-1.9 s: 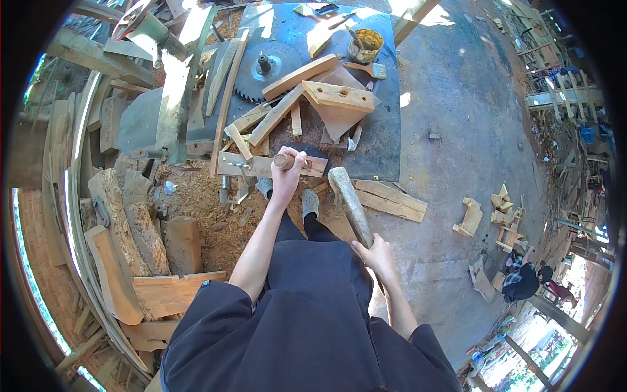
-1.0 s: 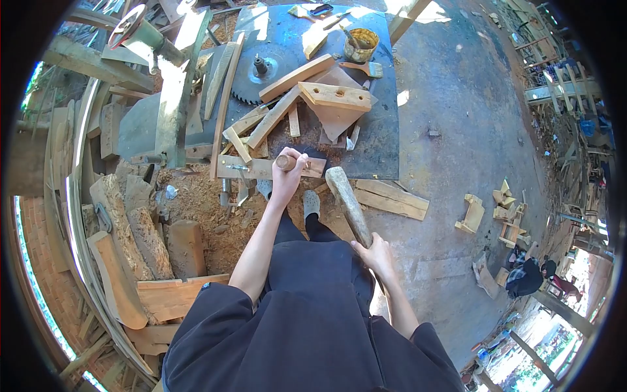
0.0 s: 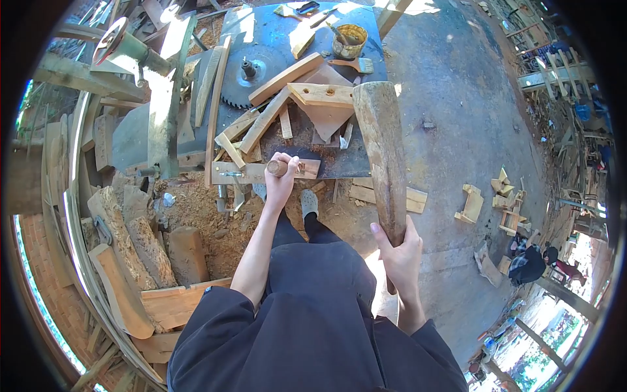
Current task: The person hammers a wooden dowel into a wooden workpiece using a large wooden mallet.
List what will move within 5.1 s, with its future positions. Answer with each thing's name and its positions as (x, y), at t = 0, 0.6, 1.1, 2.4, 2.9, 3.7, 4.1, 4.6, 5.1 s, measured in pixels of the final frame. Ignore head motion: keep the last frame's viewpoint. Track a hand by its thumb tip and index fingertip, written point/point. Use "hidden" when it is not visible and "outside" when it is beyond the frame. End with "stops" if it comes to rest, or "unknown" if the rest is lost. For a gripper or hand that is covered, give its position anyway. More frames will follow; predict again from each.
large wooden mallet: (386, 171) (374, 179) (374, 178) (365, 178) (306, 190) (295, 182) (356, 178) (369, 183) (373, 181)
wooden-handled chisel: (280, 168) (285, 167) (285, 167) (289, 169) hidden hidden (298, 173) (325, 178) (334, 181)
left hand: (295, 158)/(291, 166) (301, 156)/(296, 165) (302, 157)/(297, 166) (305, 158)/(299, 167) (313, 162)/(307, 171) (311, 162)/(306, 170) (313, 164)/(308, 171) (339, 168)/(330, 173) (345, 172)/(336, 175)
right hand: (376, 224)/(387, 223) (366, 232)/(378, 232) (367, 229)/(379, 228) (362, 230)/(374, 229) (335, 233)/(352, 218) (329, 233)/(344, 217) (360, 227)/(378, 218) (364, 226)/(378, 223) (363, 217)/(375, 218)

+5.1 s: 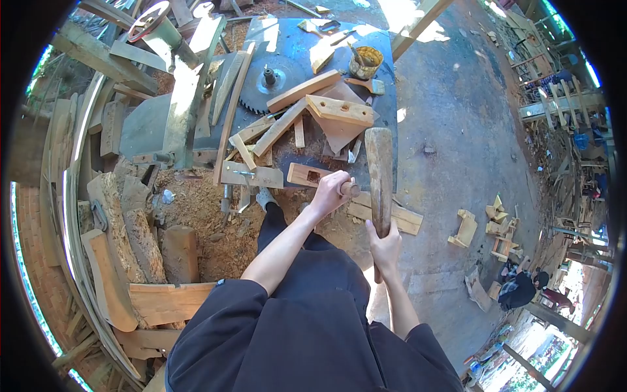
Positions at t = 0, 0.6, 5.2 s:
large wooden mallet: (380, 191) (399, 198) (366, 171)
wooden-handled chisel: (344, 188) (334, 197) (380, 259)
left hand: (355, 181)/(346, 183) (347, 204)/(347, 200) unknown
right hand: (369, 223)/(380, 226) (386, 238)/(401, 233) (372, 268)/(379, 267)

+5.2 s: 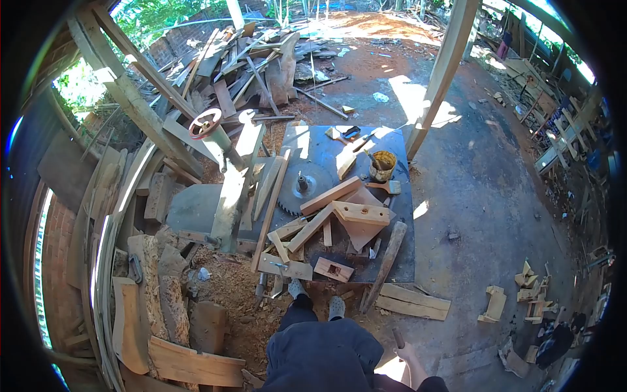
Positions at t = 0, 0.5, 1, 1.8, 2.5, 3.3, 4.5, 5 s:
wooden-handled chisel: (400, 342) (394, 343) (389, 348) (398, 362) (391, 358) (386, 352) (386, 351) (396, 338)
right hand: (392, 351)/(399, 350) (387, 350)/(393, 349) (380, 356)/(387, 355) (389, 370)/(396, 370) (382, 361)/(388, 363) (379, 357)/(383, 358) (375, 352)/(379, 356) (386, 343)/(391, 344)

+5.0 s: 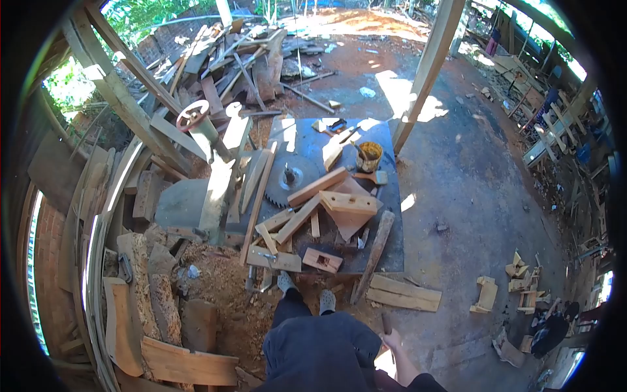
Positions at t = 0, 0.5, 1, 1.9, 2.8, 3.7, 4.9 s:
wooden-handled chisel: (388, 328) (397, 292) (373, 299) (375, 283) (381, 290) (341, 275) (339, 272)
wooden block with square mortise: (322, 260) (322, 260) (322, 260) (351, 252) (327, 258) (317, 263) (316, 262)
left hand: (256, 296)/(253, 296) (251, 349)/(249, 349) (312, 264)/(318, 246) (334, 245)/(347, 262) (319, 269)/(322, 247) (305, 272)/(310, 254) (303, 272)/(309, 253)
right hand: (379, 334)/(383, 335) (387, 295)/(393, 297) (367, 305)/(375, 302) (366, 276)/(378, 271) (374, 290)/(384, 294) (334, 274)/(343, 266) (336, 277)/(340, 268)

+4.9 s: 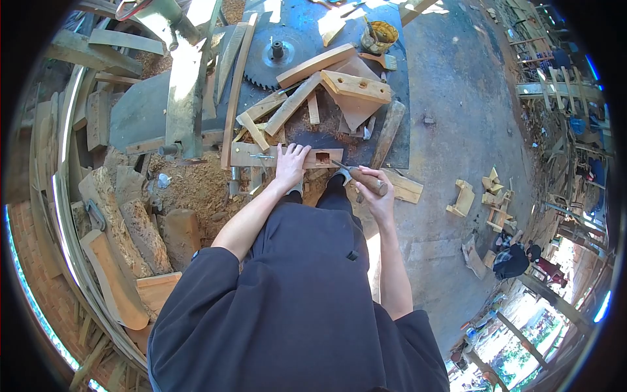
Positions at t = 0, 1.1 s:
left hand: (303, 169)/(310, 146) (319, 167)/(320, 138)
right hand: (357, 183)/(362, 172) (349, 174)/(352, 161)

